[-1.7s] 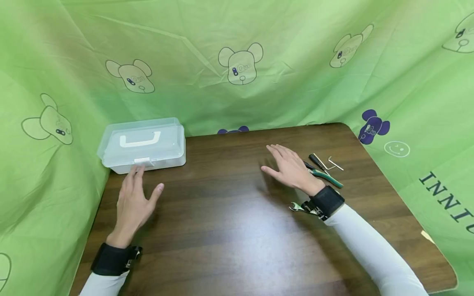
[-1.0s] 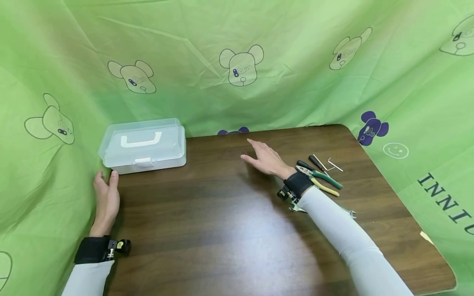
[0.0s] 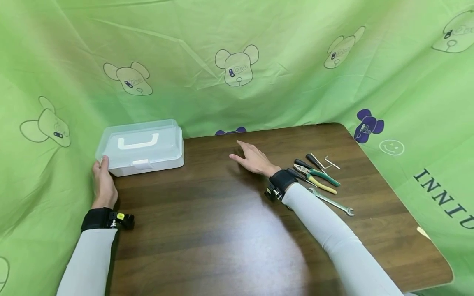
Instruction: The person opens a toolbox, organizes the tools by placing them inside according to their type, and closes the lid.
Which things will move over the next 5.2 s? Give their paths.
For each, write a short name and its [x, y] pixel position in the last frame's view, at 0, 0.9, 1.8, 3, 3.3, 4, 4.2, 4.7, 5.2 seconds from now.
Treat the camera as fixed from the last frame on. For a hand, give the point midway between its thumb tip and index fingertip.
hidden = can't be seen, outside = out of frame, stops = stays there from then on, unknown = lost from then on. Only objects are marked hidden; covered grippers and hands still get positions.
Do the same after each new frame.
white plastic toolbox with clear lid: [141, 148] [146, 147] [177, 150] [211, 160] [219, 164] [228, 170] stops
left hand: [105, 156] [112, 151] [144, 154] [179, 170] [185, 175] [193, 184] [194, 184] [192, 168] [216, 166]

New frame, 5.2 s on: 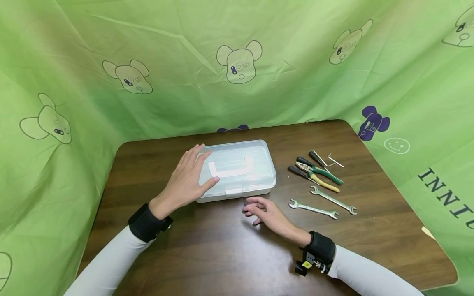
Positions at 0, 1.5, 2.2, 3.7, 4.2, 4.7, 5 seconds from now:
right hand: [252, 205] [239, 195] [239, 196] [243, 200] [255, 202] [276, 196] [280, 178]

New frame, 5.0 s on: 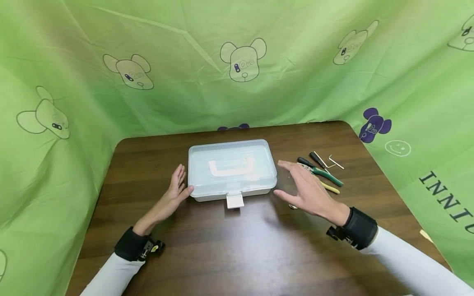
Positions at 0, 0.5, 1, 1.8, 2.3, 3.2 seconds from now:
right hand: [282, 178] [271, 175] [264, 175] [264, 172] [264, 164] [262, 143]

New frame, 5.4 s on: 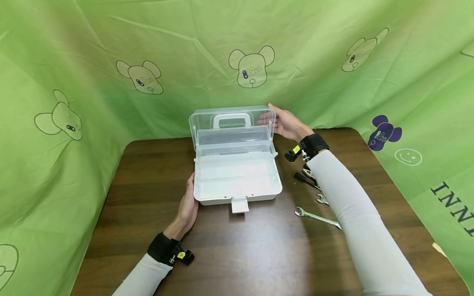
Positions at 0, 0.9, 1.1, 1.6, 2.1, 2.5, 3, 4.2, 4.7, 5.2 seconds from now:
right hand: [270, 110] [273, 115] [272, 118] [270, 123] [269, 127] [271, 129] unknown

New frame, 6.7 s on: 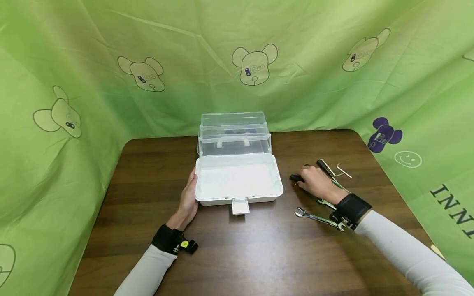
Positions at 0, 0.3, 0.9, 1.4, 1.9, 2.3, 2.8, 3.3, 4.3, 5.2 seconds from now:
long black-handled screwdriver: [304, 181] [305, 177] [302, 163] [284, 149] [259, 133] [241, 126] [227, 125] [222, 131] stops
right hand: [306, 183] [306, 180] [299, 162] [281, 148] [256, 134] [237, 127] [225, 128] [220, 131] [218, 131] [216, 127]

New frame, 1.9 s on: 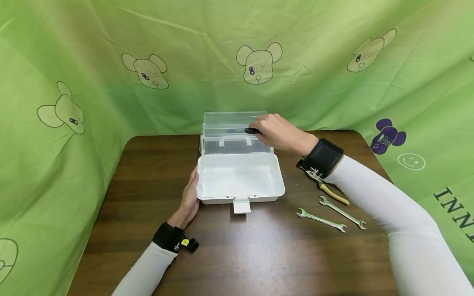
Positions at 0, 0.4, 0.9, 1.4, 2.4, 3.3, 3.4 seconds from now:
long black-handled screwdriver: [262, 132] [244, 125] [230, 124] [224, 130] stops
right hand: [259, 133] [240, 126] [228, 127] [223, 130] [221, 130] [219, 126] [220, 125]

